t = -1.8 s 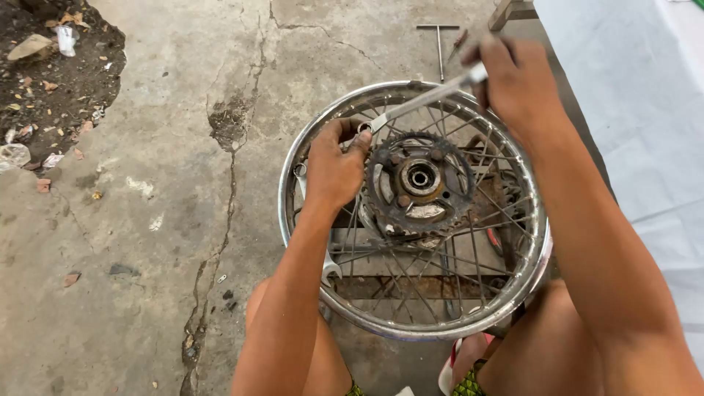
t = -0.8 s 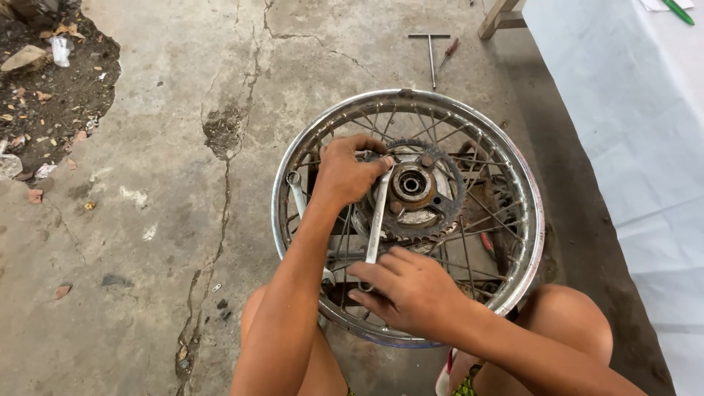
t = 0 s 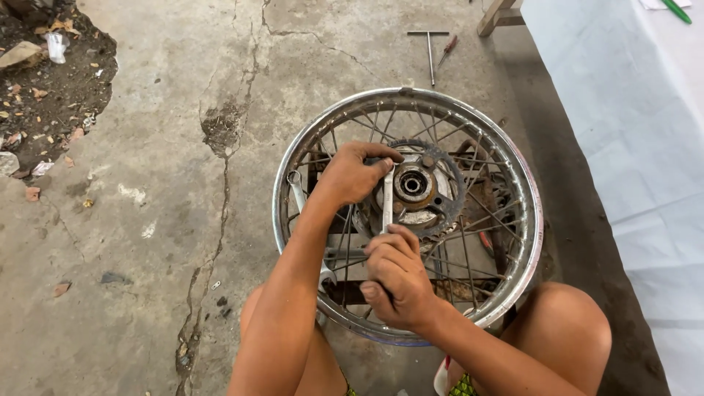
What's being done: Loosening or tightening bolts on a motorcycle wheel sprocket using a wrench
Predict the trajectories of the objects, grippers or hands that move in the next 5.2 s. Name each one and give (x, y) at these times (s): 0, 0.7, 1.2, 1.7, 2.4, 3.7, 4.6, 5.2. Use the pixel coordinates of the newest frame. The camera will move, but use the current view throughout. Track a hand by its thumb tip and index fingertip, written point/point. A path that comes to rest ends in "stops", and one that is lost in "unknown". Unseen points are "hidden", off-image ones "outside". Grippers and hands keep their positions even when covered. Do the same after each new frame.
silver offset ring wrench: (388, 219) (427, 209) (439, 194) (450, 173) (439, 146) (411, 113) (415, 104) (428, 184)
left hand: (388, 165)/(399, 160) (388, 162)/(398, 158) (387, 161)/(394, 159) (390, 163)/(392, 159) (385, 184)/(386, 165) (387, 173)/(378, 163) (392, 161)/(388, 164) (382, 141)/(385, 139)
right hand: (361, 279)/(371, 282) (460, 245)/(435, 234) (492, 214)/(462, 206) (507, 167)/(481, 159) (493, 108)/(473, 105) (426, 51)/(420, 73) (432, 38)/(425, 66) (454, 205)/(446, 210)

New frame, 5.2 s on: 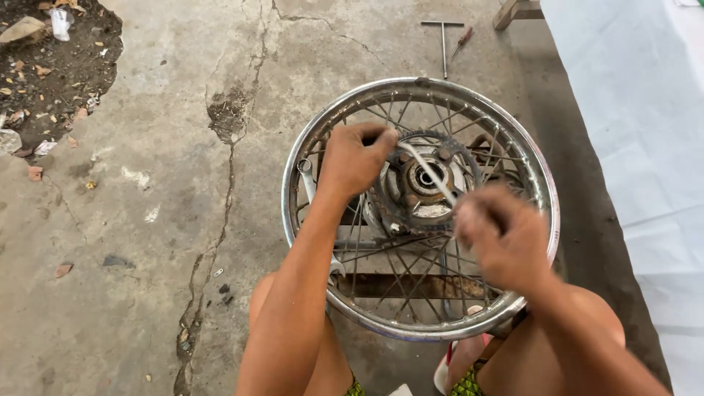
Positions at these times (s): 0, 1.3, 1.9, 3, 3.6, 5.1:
silver offset ring wrench: (438, 183) (400, 222) (369, 205) (388, 217) (388, 217) (462, 176)
left hand: (392, 137)/(395, 135) (397, 158)/(406, 152) (400, 158)/(405, 152) (401, 155)/(402, 155) (402, 157)/(404, 153) (403, 175)/(401, 156)
right hand: (464, 205)/(455, 210) (383, 263)/(386, 244) (310, 262)/(338, 233) (365, 269)/(368, 252) (363, 273)/(366, 258) (522, 185)/(495, 172)

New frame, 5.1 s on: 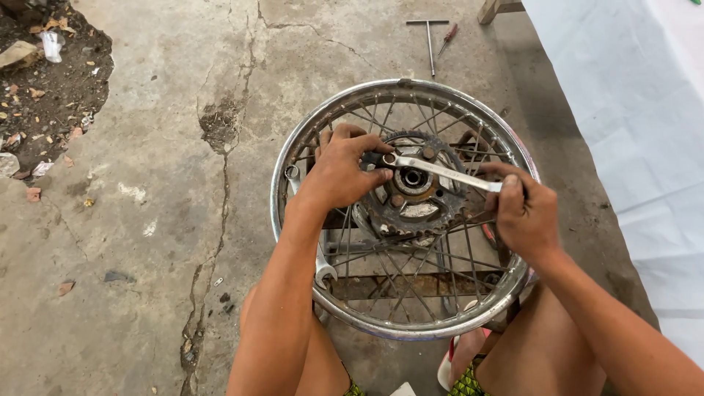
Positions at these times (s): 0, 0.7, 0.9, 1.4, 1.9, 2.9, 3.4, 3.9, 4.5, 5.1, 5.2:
silver offset ring wrench: (448, 173) (441, 134) (434, 124) (404, 105) (384, 106) (399, 82) (398, 206) (366, 215) (367, 218) (391, 222) (396, 222)
left hand: (389, 175)/(387, 156) (382, 175)/(380, 153) (377, 176)/(381, 151) (379, 173)/(376, 157) (384, 162)/(375, 157) (369, 143)/(369, 131) (379, 148)/(386, 137) (387, 156)/(391, 150) (391, 157)/(392, 155) (386, 160)/(396, 158) (385, 159)/(394, 161)
right hand: (507, 178)/(480, 167) (493, 98)/(466, 96) (474, 84)/(454, 86) (409, 49)/(404, 66) (369, 51)/(378, 58) (417, 15)/(419, 31) (402, 261)/(396, 261) (330, 282)/(335, 256) (328, 278)/(347, 266) (387, 275)/(377, 269) (395, 274)/(386, 268)

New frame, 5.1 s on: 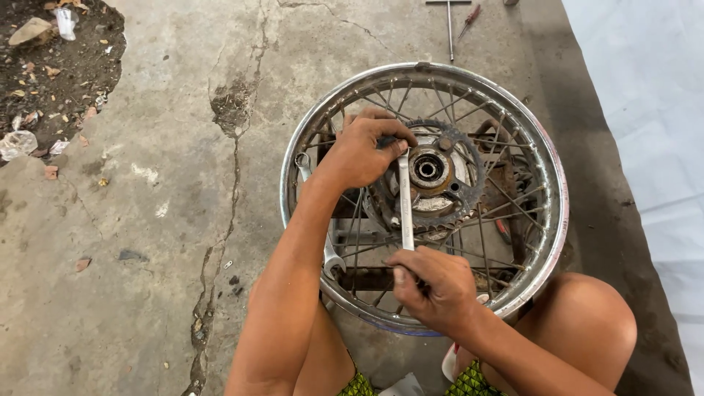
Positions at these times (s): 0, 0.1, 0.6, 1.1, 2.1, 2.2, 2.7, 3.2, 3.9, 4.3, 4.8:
silver offset ring wrench: (406, 213) (411, 213) (437, 204) (455, 187) (459, 129) (456, 123) (434, 100) (412, 89) (396, 98) (376, 112) (346, 131)
left hand: (401, 148)/(412, 146) (400, 147)/(410, 149) (378, 152)/(407, 142) (383, 168)/(407, 147) (378, 164)/(398, 140) (377, 164)/(397, 141) (380, 162)/(391, 143) (380, 157)/(387, 141) (372, 162)/(383, 144) (339, 140)/(346, 128) (208, 100)/(217, 92)
right hand: (399, 268)/(389, 261) (408, 267)/(399, 261) (466, 256)/(450, 243) (515, 219)/(492, 206) (522, 97)/(494, 99) (517, 89)/(491, 88) (466, 43)/(456, 56) (414, 28)/(420, 45) (364, 19)/(364, 49) (318, 30)/(328, 60) (256, 112)/(278, 126)

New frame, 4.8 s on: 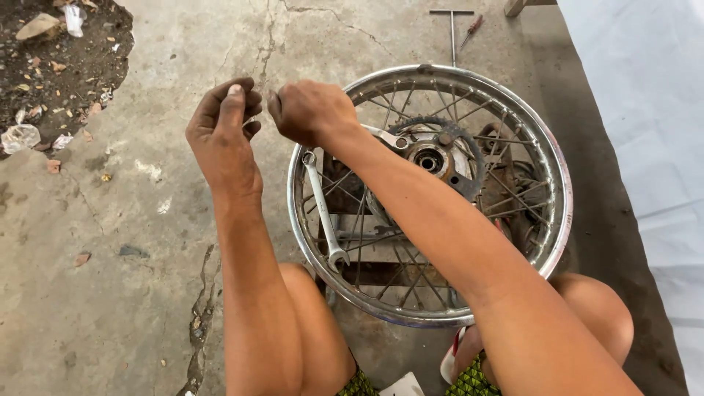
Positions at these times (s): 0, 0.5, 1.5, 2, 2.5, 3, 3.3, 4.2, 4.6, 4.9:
silver offset ring wrench: (361, 128) (354, 153) (391, 178) (399, 187) (407, 184) (402, 183) (410, 187) (466, 179) (445, 193) (431, 190)
left hand: (236, 89)/(244, 83) (288, 103)/(295, 94) (405, 141)/(412, 128) (413, 141)/(414, 137) (406, 138)/(405, 144) (409, 134)/(409, 138) (407, 130)/(406, 134) (411, 137)/(406, 140) stops
right hand: (277, 105)/(295, 120) (271, 171)/(298, 175) (328, 232)/(345, 236) (346, 241)/(353, 236) (356, 240)/(379, 243) (351, 245)/(376, 233) (367, 237)/(396, 201) (496, 220)/(480, 191) (455, 237)/(454, 182) (418, 243)/(426, 225)

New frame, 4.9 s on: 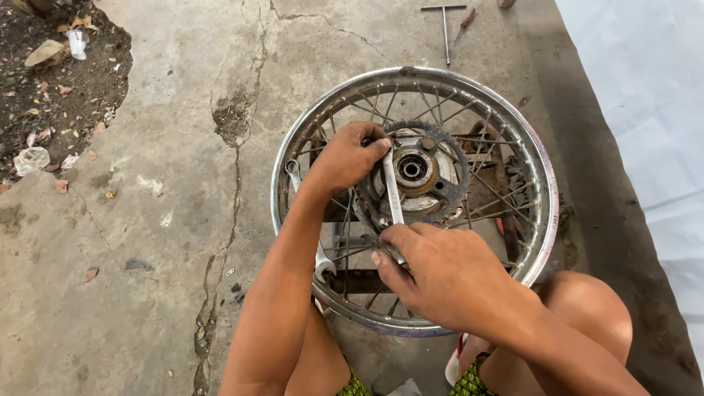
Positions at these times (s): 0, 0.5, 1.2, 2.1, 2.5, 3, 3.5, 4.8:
silver offset ring wrench: (395, 202) (396, 204) (432, 188) (430, 117) (414, 102) (396, 101) (421, 118) (368, 214)
left hand: (383, 145)/(384, 150) (382, 149)/(390, 146) (382, 151)/(388, 147) (393, 161)/(377, 155) (394, 158)/(373, 159) (395, 156)/(374, 160) (364, 134)/(371, 126) (390, 152)/(390, 153)
right hand: (383, 258)/(393, 238) (393, 256)/(398, 203) (485, 217)/(462, 200) (470, 66)/(452, 78) (426, 53)/(434, 75) (390, 38)/(375, 50) (478, 65)/(458, 72) (334, 276)/(353, 262)

